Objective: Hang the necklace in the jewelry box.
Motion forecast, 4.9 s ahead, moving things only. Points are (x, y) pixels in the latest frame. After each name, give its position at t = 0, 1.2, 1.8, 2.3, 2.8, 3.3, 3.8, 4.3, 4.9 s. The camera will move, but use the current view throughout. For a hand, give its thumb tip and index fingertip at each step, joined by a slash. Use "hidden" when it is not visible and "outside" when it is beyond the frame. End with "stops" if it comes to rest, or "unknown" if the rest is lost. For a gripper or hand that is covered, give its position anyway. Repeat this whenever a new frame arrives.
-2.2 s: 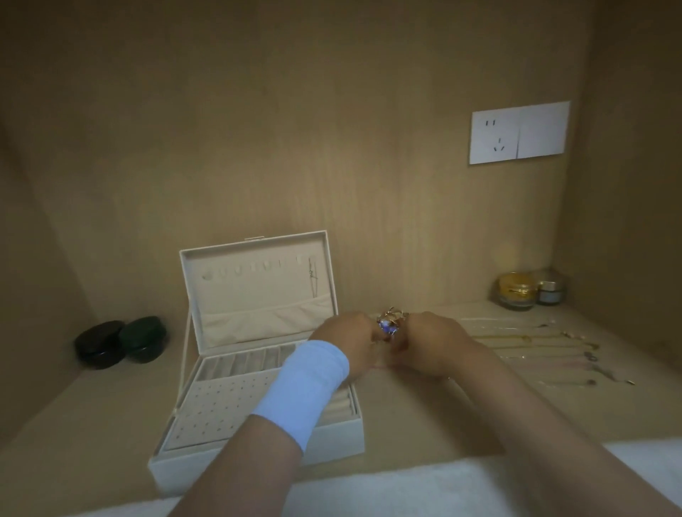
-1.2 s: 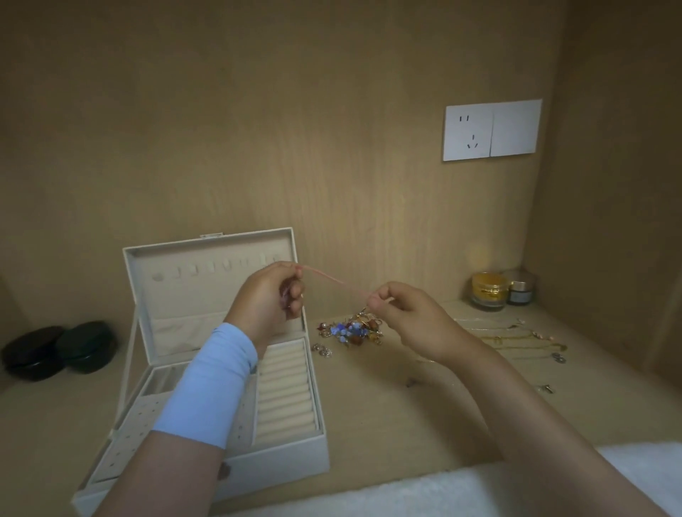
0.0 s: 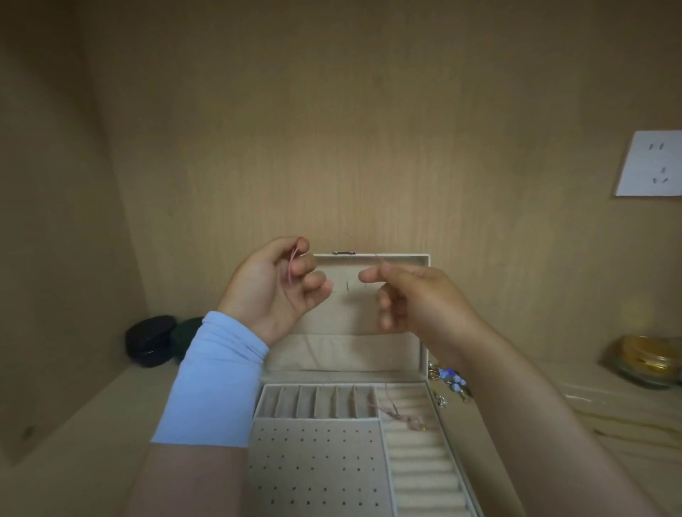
pink cord necklace: (384, 357) (375, 308) (397, 329) (390, 280) (383, 299) (393, 322) (392, 322) (381, 313) (379, 308)
left hand: (306, 240)/(304, 249) (393, 303)/(388, 282) (376, 307)/(383, 302) (375, 284)/(374, 298) (377, 313)/(378, 329) (388, 350)/(389, 350) (363, 335)/(370, 327) (367, 353)/(365, 341) (369, 319)/(359, 329)
right hand: (381, 269)/(362, 285) (386, 271)/(378, 276) (403, 289)/(415, 310) (402, 266)/(402, 274) (400, 299)/(406, 311) (412, 364)/(423, 368) (408, 369)/(412, 370) (382, 334)/(375, 337) (379, 326)/(386, 331)

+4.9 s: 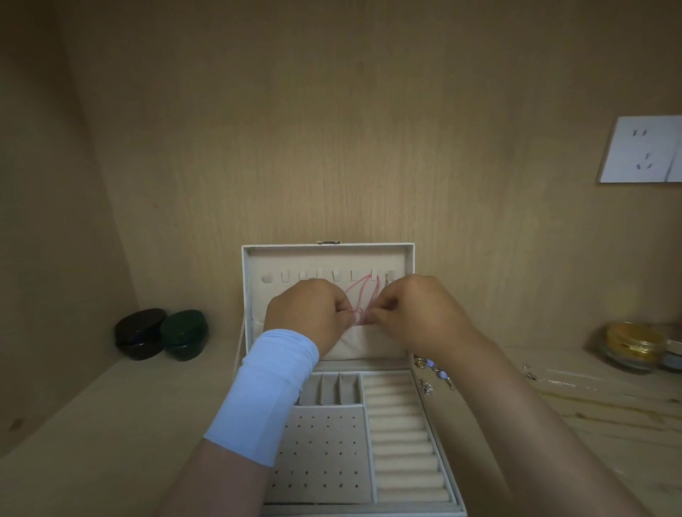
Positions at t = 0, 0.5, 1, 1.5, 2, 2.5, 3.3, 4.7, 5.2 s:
pink cord necklace: (363, 297) (354, 299) (341, 311) (371, 291) stops
silver necklace with small pendant: hidden hidden hidden hidden hidden hidden (591, 468) (360, 294) (339, 321)
left hand: (354, 309)/(345, 318) (325, 325)/(336, 309) (332, 332)/(332, 337) (352, 335)/(357, 323) (354, 321)/(355, 300) (371, 309)/(368, 305) (519, 456)/(514, 458) (334, 280)/(325, 282) (300, 283)/(295, 286)
right hand: (364, 315)/(372, 320) (365, 319)/(354, 320) (347, 314)/(335, 311) (377, 319)/(360, 325) (388, 331)/(362, 332) (398, 309)/(372, 313) (547, 462)/(538, 444) (370, 301)/(376, 321) (344, 294)/(347, 314)

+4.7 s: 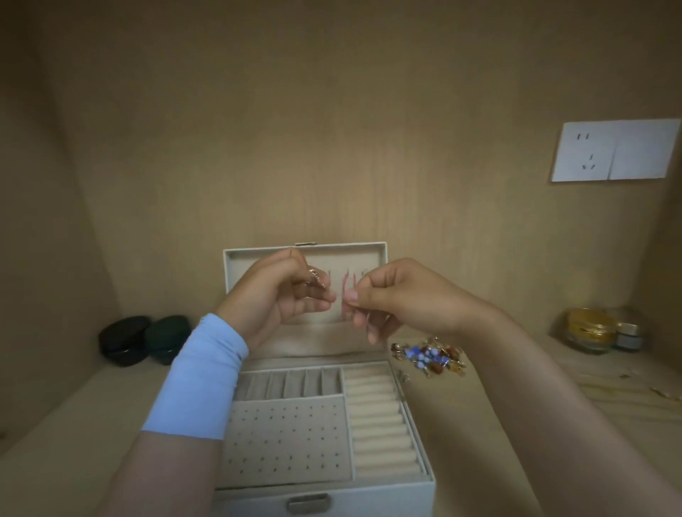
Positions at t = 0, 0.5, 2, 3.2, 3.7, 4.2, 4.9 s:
silver necklace with small pendant: (330, 288) (323, 315) (338, 343) (323, 319) (324, 302) (330, 307) (335, 308)
left hand: (311, 278)/(301, 280) (281, 283)/(274, 286) (322, 305)/(342, 286) (327, 294)/(329, 301) (307, 277)/(306, 299) (328, 308)/(330, 320) (348, 310)/(358, 316)
right hand: (344, 296)/(349, 314) (321, 291)/(325, 310) (323, 303)/(325, 323) (347, 277)/(344, 286) (339, 257)/(340, 266) (340, 307)/(343, 328) (336, 292)/(340, 306)

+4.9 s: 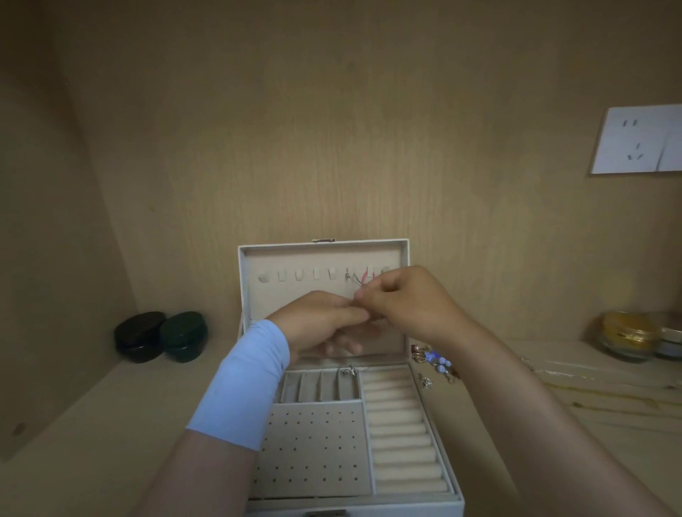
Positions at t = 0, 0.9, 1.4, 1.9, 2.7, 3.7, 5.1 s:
silver necklace with small pendant: (353, 309) (350, 301) (349, 294) (350, 286) stops
silver necklace with round pendant: hidden hidden hidden hidden (562, 407) (552, 385) (330, 341)
left hand: (367, 312)/(377, 318) (341, 324)/(344, 330) (336, 335)/(336, 332) (366, 310)/(359, 303) (551, 397)/(556, 401) (537, 356)/(551, 370) (308, 251)/(322, 254)
right hand: (355, 292)/(359, 307) (354, 286)/(354, 301) (346, 316)/(339, 311) (370, 312)/(362, 312) (570, 416)/(562, 406) (558, 384)/(557, 391) (311, 291)/(308, 301)

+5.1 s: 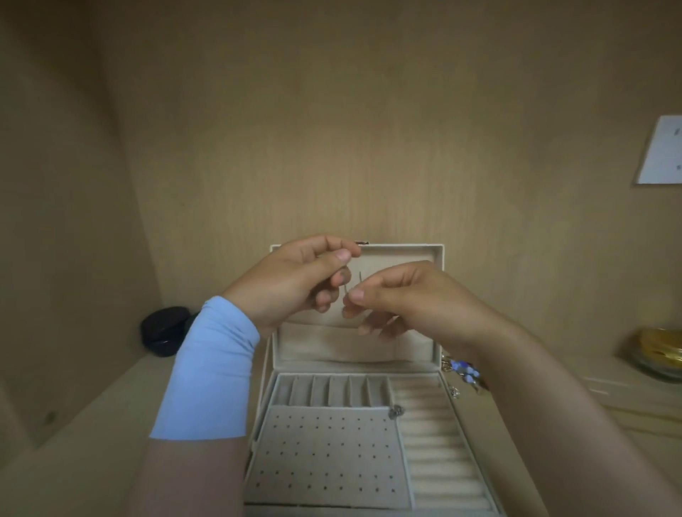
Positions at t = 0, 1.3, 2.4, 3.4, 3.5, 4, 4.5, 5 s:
silver necklace with round pendant: (368, 346) (373, 351) (363, 305) (371, 326) (379, 324) (370, 316) (365, 304) (368, 309)
left hand: (347, 253)/(361, 257) (361, 289)/(367, 304) (346, 280)/(343, 304) (359, 319)/(364, 313) (377, 324)/(387, 318) (372, 319)/(375, 323) (357, 309)/(361, 305) (356, 340)/(356, 337)
right hand: (350, 293)/(346, 303) (381, 313)/(371, 323) (372, 265)/(377, 274) (373, 320)/(371, 330) (378, 308)/(381, 321) (383, 335)/(377, 343) (377, 292)/(378, 309) (370, 293)/(368, 304)

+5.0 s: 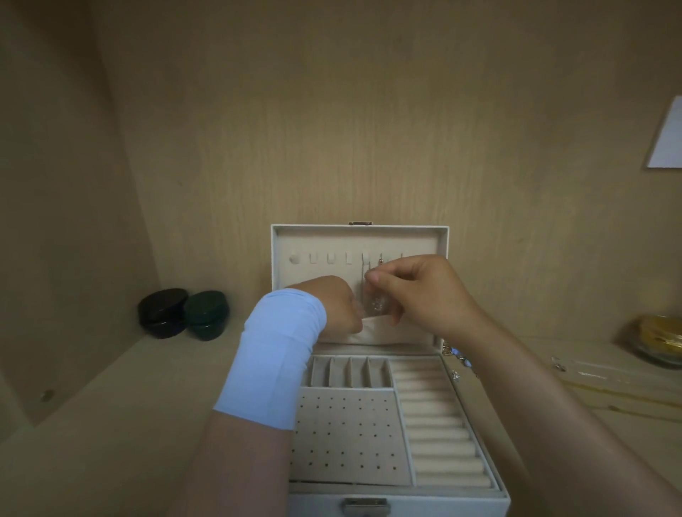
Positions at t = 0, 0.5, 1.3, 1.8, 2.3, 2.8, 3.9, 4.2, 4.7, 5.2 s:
silver necklace with round pendant: (370, 291) (366, 288) (364, 275) stops
thin gold necklace: (639, 415) (639, 415) (639, 415) (598, 404) (601, 389) (609, 385) (348, 288) (357, 299) (348, 310) (354, 315)
left hand: (358, 322)/(358, 319) (361, 319)/(359, 316) (518, 339)/(520, 340) (587, 399)/(591, 401) (598, 391)/(600, 404) (564, 336)/(585, 349) (337, 236)/(339, 247) (343, 253)/(346, 265) (334, 300)/(339, 315) (349, 292)/(348, 299)
right hand: (373, 275)/(370, 286) (376, 314)/(361, 312) (574, 359)/(563, 356) (614, 406)/(609, 402) (609, 377)/(617, 390) (596, 358)/(574, 351) (355, 251)/(349, 245) (361, 276)/(351, 290) (363, 287)/(358, 298) (362, 271)/(360, 280)

